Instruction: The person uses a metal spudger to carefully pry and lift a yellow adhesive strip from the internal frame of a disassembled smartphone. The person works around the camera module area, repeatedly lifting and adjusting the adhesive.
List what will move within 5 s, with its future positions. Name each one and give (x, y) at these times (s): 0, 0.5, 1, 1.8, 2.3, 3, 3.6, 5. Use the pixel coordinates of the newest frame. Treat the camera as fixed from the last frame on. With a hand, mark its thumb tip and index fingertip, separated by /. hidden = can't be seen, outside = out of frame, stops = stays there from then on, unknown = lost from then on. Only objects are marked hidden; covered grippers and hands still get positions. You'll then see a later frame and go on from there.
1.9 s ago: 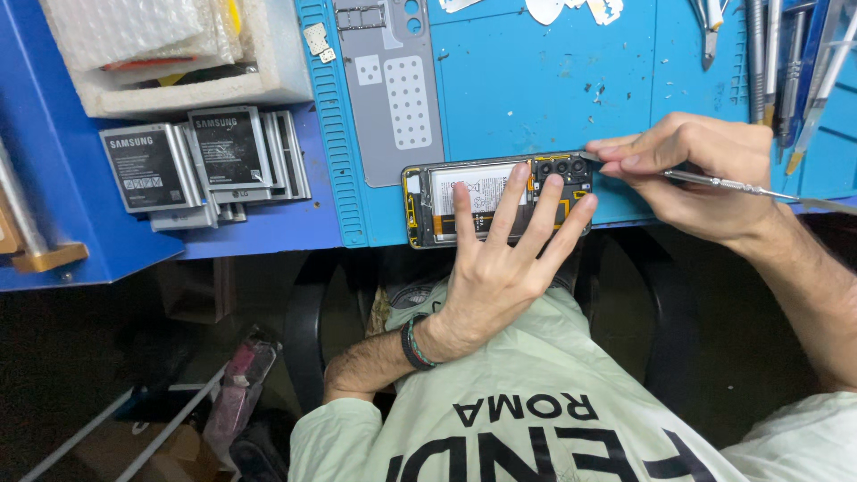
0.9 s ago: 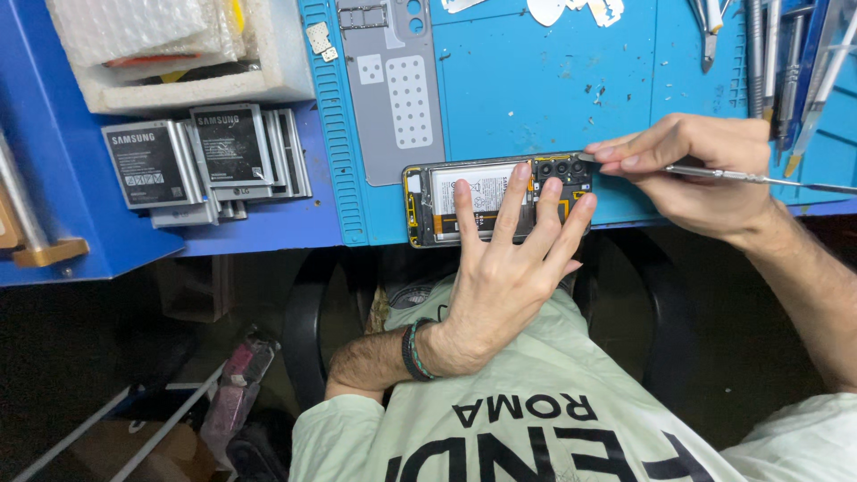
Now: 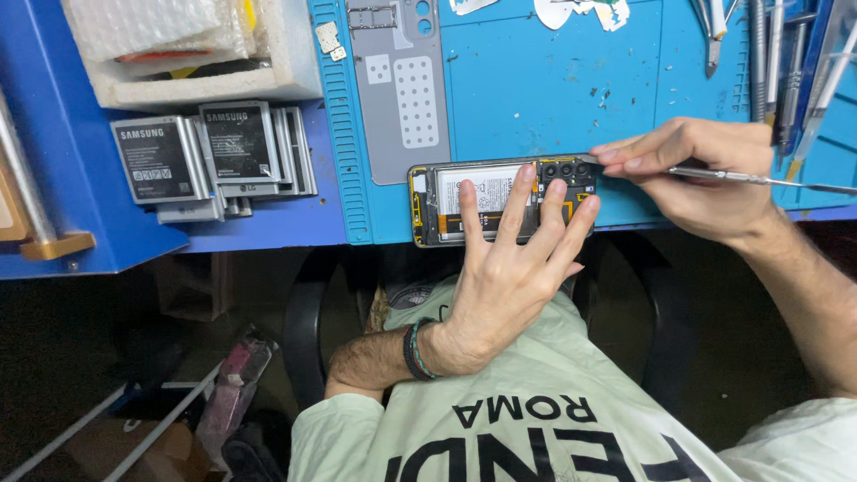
metal spudger: (723, 177) (717, 185) (722, 184) (728, 184) (713, 196) (734, 121) (766, 171) (726, 208)
right hand: (616, 168)/(633, 173) (607, 171)/(618, 176) (616, 167)/(626, 174) (617, 166)/(631, 175) (610, 176)/(616, 185) (700, 94)/(696, 113) (753, 188)/(758, 181) (619, 172)/(630, 192)

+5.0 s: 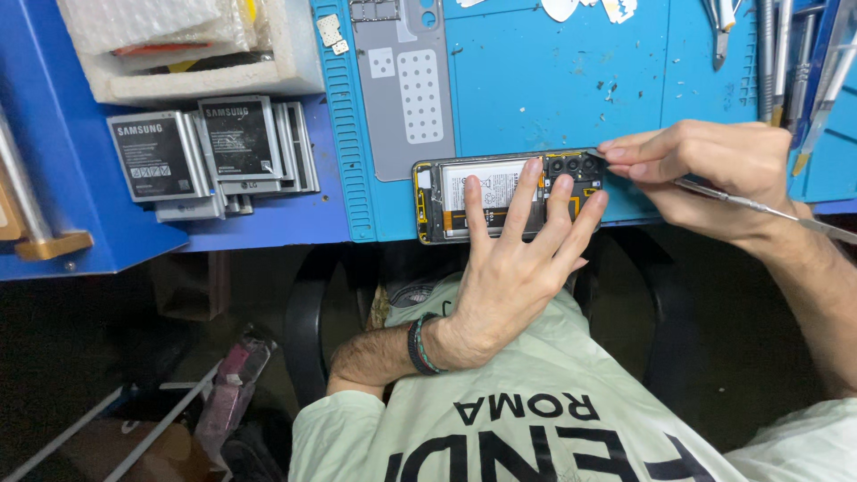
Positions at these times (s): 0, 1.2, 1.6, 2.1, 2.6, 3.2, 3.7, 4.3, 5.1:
metal spudger: (735, 199) (729, 182) (726, 182) (741, 190) (718, 192) (732, 187) (719, 185) stops

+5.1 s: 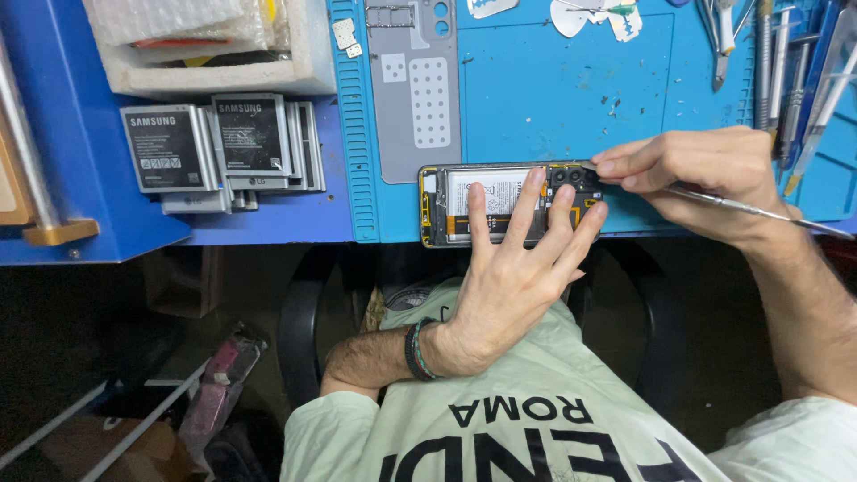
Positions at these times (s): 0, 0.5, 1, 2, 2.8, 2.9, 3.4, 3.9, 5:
opened smartphone with exposed battery: (513, 205) (511, 206) (509, 205) (502, 177) stops
metal spudger: (720, 202) (708, 201) (703, 200) (710, 155) (700, 135) (701, 133) (696, 128) (706, 129) (712, 129)
left hand: (576, 270)/(601, 208) (579, 271)/(601, 207) (586, 260)/(602, 206) (586, 196)/(583, 167) (586, 193)/(583, 163) (586, 193)/(581, 163) (579, 191)/(581, 163) stops
right hand: (623, 183)/(636, 195) (616, 179)/(626, 193) (603, 180)/(619, 192) (604, 141)/(616, 151) (601, 133)/(609, 146) (601, 134)/(606, 145) (600, 135)/(605, 144) (610, 133)/(618, 142) (609, 128)/(625, 139)

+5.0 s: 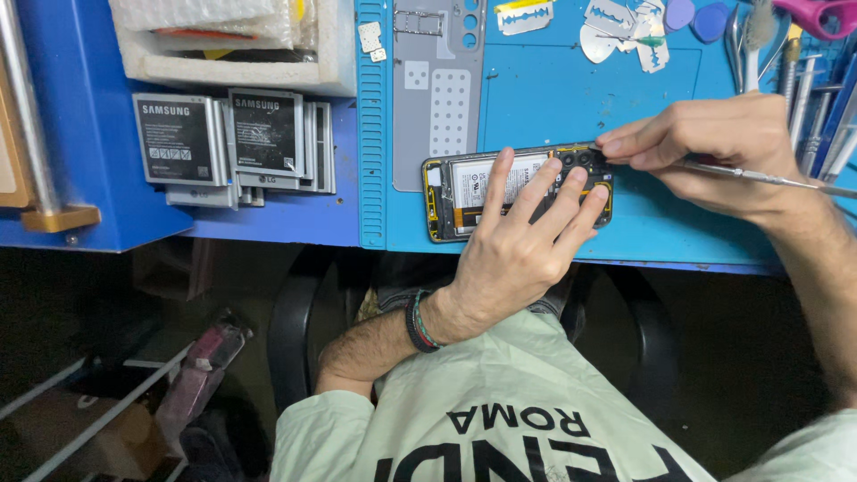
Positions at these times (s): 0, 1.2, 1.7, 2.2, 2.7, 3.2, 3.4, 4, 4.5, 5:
metal spudger: (737, 173) (715, 181) (725, 178) (730, 177) (717, 182) (711, 181) (712, 180) (706, 183) (727, 182) (668, 159)
right hand: (633, 161)/(646, 173) (620, 168)/(621, 176) (626, 168)/(628, 176) (628, 167)/(635, 176) (616, 174)/(622, 177) (608, 173)/(616, 177) (608, 171)/(618, 174) (606, 171)/(612, 176) (625, 171)/(634, 174) outside/(771, 70)

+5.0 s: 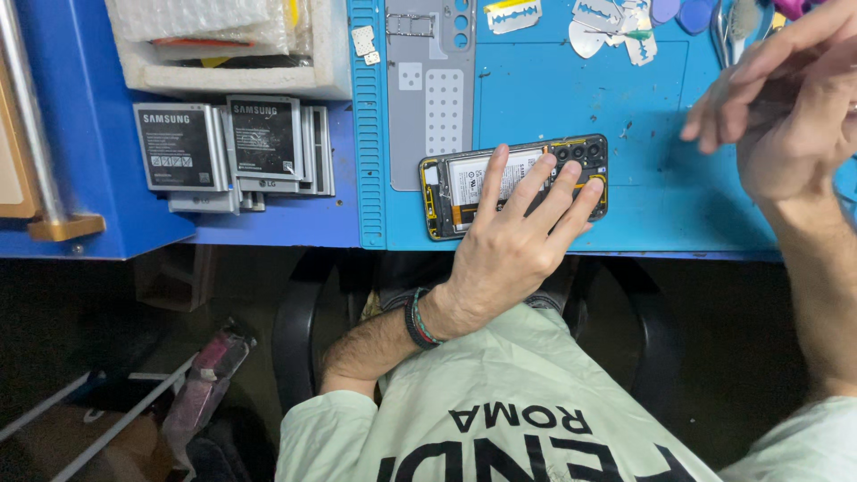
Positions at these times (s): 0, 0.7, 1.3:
metal spudger: (657, 149) (597, 130) (723, 106)
right hand: (849, 53)/(754, 58) (581, 131)/(578, 130) (658, 120)/(706, 142)

